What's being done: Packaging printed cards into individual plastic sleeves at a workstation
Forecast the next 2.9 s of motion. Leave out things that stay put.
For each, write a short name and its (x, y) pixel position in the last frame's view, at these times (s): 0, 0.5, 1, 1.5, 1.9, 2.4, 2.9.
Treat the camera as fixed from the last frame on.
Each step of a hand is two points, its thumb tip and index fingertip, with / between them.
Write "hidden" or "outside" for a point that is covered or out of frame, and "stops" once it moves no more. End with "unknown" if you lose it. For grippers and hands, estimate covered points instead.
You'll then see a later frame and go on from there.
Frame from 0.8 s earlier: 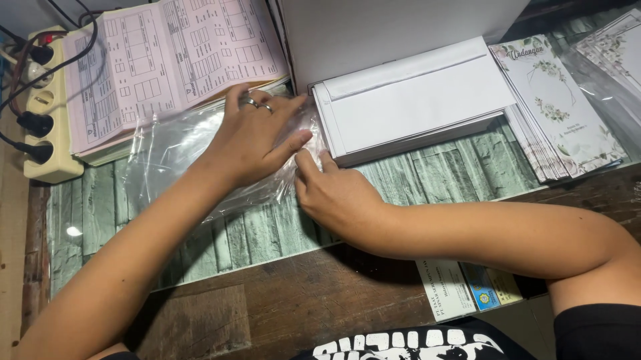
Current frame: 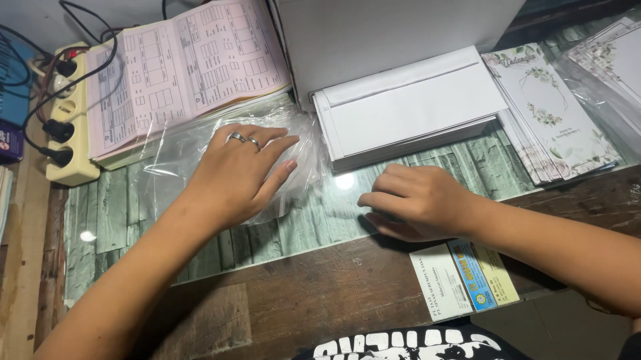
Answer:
left hand: (290, 162)/(293, 139) (376, 263)/(372, 255) (365, 293)/(374, 253) (370, 290)/(378, 251) (374, 289)/(383, 251) stops
right hand: (371, 212)/(366, 202) (369, 215)/(365, 205) (374, 220)/(365, 208) (381, 220)/(369, 207) (384, 218)/(374, 206) stops

